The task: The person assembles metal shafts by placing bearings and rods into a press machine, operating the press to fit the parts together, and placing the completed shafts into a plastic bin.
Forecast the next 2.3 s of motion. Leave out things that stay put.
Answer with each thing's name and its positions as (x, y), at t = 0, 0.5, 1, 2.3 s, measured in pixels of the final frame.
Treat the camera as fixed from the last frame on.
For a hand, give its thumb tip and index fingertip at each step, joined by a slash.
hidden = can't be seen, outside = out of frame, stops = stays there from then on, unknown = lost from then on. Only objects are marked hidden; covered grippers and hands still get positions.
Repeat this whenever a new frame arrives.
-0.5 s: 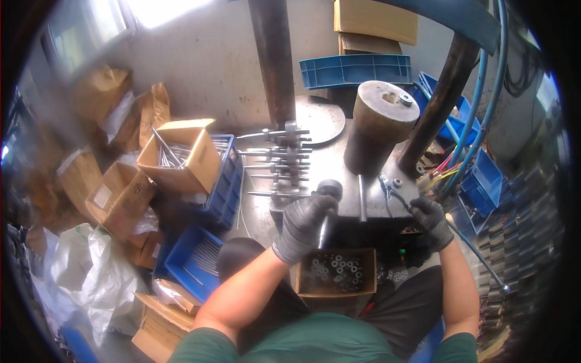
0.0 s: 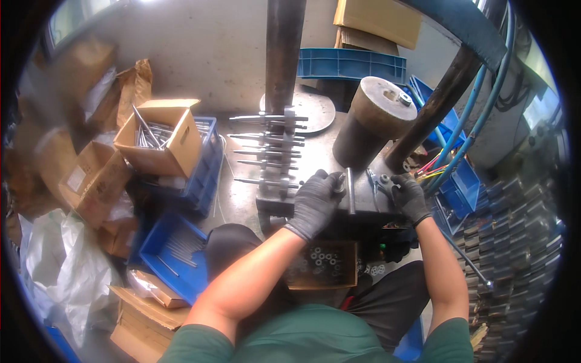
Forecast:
metal shaft with cylindrical rotor: (336, 184) (336, 182) (340, 184) (320, 188)
small metal bearing ring: (383, 180) (399, 167) (411, 95) (385, 93)
left hand: (341, 192)/(338, 178) (342, 187)/(336, 176) (341, 188)/(339, 176) (325, 194)/(319, 184)
right hand: (393, 188)/(392, 179) (398, 167)/(400, 166) (412, 98)/(414, 92) (381, 231)/(382, 225)

